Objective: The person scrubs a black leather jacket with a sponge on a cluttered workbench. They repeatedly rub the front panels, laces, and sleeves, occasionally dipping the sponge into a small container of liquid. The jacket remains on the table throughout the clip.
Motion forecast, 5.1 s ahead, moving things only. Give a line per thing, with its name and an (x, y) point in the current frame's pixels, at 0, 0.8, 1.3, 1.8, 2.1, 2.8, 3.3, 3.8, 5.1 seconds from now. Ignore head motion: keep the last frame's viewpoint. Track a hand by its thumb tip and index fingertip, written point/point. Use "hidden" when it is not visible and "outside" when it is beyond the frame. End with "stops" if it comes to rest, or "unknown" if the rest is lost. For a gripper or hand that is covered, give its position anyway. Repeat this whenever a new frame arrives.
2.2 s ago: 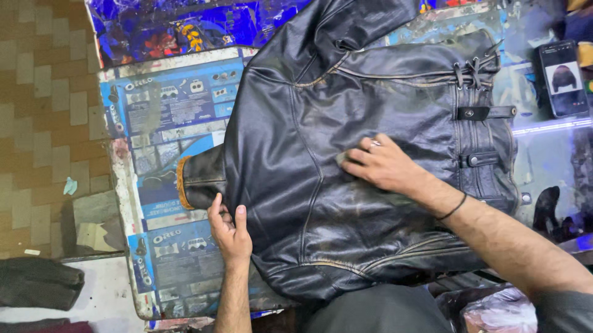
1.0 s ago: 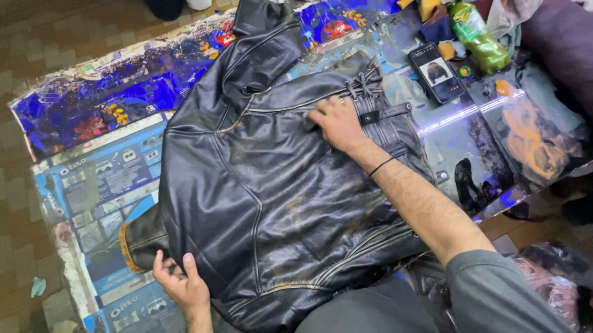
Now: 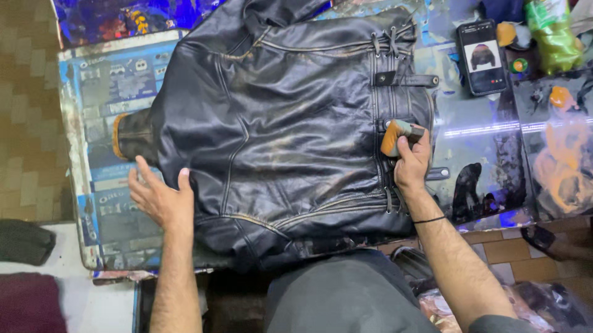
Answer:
orange and grey sponge: (397, 137) (455, 219) (424, 259) (465, 229) (421, 159) (398, 160) (397, 164) (407, 134) (404, 148)
left hand: (188, 171)/(142, 157) (323, 180)/(322, 170) (312, 85)/(304, 65) (365, 152)/(372, 139) (385, 173)/(375, 136) (381, 181)/(385, 164) (387, 197)/(392, 182) (375, 180)/(361, 137) (361, 145)/(367, 117)
right hand: (402, 135)/(410, 124) (461, 217)/(459, 206) (427, 261)/(426, 252) (464, 230)/(476, 223) (439, 168)/(429, 154) (415, 161)/(398, 151) (410, 165)/(392, 160) (403, 137)/(405, 127) (397, 149)/(414, 140)

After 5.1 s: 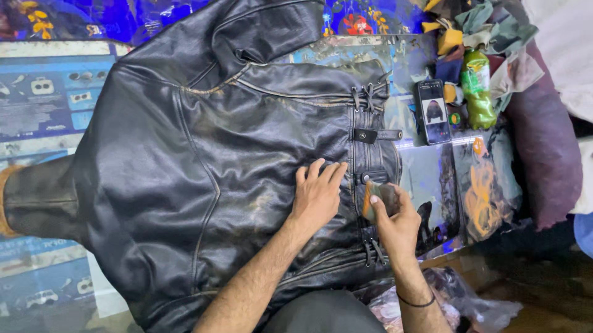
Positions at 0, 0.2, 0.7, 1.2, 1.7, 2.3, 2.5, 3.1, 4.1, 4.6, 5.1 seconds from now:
orange and grey sponge: (380, 200) (372, 202) (362, 176) (371, 204) (365, 175) (398, 225) (390, 230) (359, 225) (384, 236) (402, 232) (388, 244)
left hand: (336, 191)/(343, 164) (340, 190)/(347, 171) (336, 193)/(342, 172) (338, 193)/(343, 172) (337, 194)/(342, 172) (339, 198)/(345, 180) (348, 221)/(353, 202) (346, 258)/(345, 226) (339, 293)/(354, 271) (349, 296)/(355, 277) (363, 297)/(361, 279)
right hand: (375, 201)/(387, 191) (370, 191)/(371, 194) (366, 168)/(374, 179) (370, 190)/(380, 197) (371, 187)/(367, 164) (402, 238)/(400, 214) (387, 241)/(397, 224) (362, 234)/(369, 227) (388, 247)/(378, 232) (405, 240)/(397, 227) (396, 253)/(382, 240)

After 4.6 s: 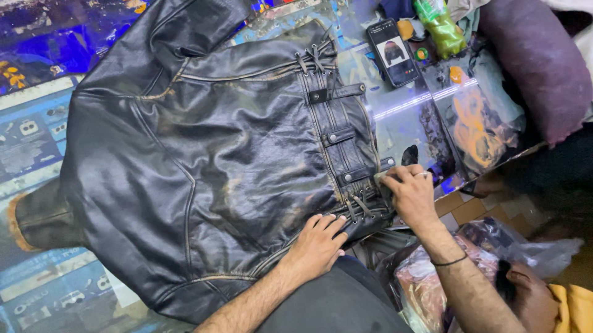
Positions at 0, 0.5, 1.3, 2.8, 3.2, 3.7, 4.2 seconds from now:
orange and grey sponge: (384, 182) (368, 196) (360, 179) (374, 161) (374, 140) (357, 160) (359, 158)
left hand: (343, 255)/(345, 236) (353, 252)/(349, 235) (354, 228)/(347, 221) (329, 157)/(325, 140) (320, 153)/(322, 134) (318, 150)/(321, 137) (317, 144)/(315, 133)
right hand: (390, 189)/(378, 178) (379, 203)/(361, 194) (368, 176)/(367, 166) (381, 159)/(381, 147) (383, 138)/(375, 129) (364, 156)/(356, 149) (366, 151)/(355, 147)

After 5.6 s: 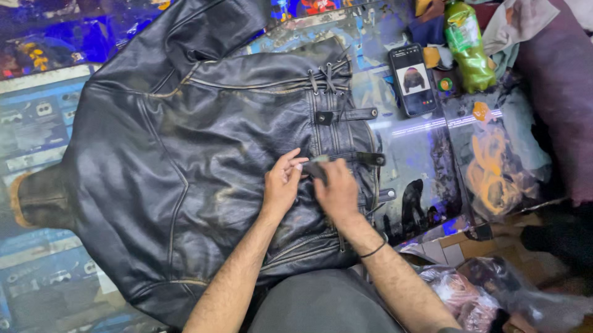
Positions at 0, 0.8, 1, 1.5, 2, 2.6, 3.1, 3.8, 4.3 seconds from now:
orange and grey sponge: (316, 168) (412, 203) (401, 212) (400, 215) (399, 219) (420, 201) (515, 134) (520, 125) (482, 133)
left hand: (298, 167)/(298, 150) (380, 219)/(373, 202) (394, 222)/(380, 207) (392, 222)/(381, 208) (392, 223)/(377, 204) (410, 217)/(398, 196) (347, 197)/(342, 179) (337, 194)/(334, 178) (337, 193)/(335, 179)
right hand: (320, 178)/(324, 165) (426, 207)/(436, 201) (404, 222)/(417, 215) (409, 221)/(407, 213) (405, 223)/(407, 215) (434, 205)/(419, 191) (518, 132)/(524, 127) (524, 119)/(521, 117) (491, 140)/(493, 129)

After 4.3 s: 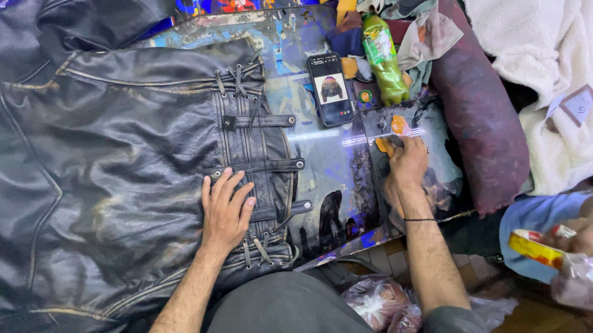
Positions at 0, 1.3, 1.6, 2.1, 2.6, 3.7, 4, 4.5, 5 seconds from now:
orange and grey sponge: (390, 143) (386, 172) (391, 182) (396, 171) (385, 176) (255, 162) (247, 167) (262, 192) (235, 185)
left hand: (252, 200)/(251, 185) (250, 200)/(248, 185) (245, 199)/(242, 182) (236, 197)/(231, 178) (219, 186)/(215, 172) (196, 179)/(199, 163) (191, 178)/(194, 159) (189, 178)/(189, 163) (208, 180)/(209, 171)
right hand: (397, 150)/(399, 140) (395, 174)/(389, 166) (395, 183)/(391, 174) (395, 176)/(397, 168) (386, 177)/(389, 170) (256, 178)/(240, 161) (252, 181)/(237, 165) (283, 199)/(268, 181) (246, 191)/(241, 177)

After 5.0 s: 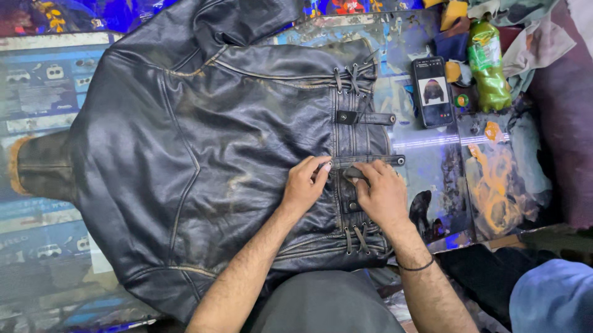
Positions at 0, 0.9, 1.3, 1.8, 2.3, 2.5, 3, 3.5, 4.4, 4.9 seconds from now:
orange and grey sponge: (352, 173) (377, 170) (365, 182) (381, 161) (382, 144) (379, 133) (369, 185) (393, 206) (352, 161) (366, 238)
left hand: (329, 165)/(330, 157) (340, 207)/(341, 200) (363, 267)/(368, 261) (355, 253)/(359, 248) (362, 262)/(364, 257) (365, 263)/(367, 256) (358, 246)/(359, 239) (336, 213)/(344, 200) (340, 218)/(346, 204) (334, 208)/(347, 196)
right hand: (362, 180)/(358, 166) (382, 174)/(377, 160) (375, 182)/(358, 175) (395, 168)/(382, 155) (395, 146)/(380, 136) (397, 134)/(384, 124) (384, 185)/(367, 177) (394, 204)/(395, 191) (360, 167)/(352, 155) (371, 235)/(363, 224)

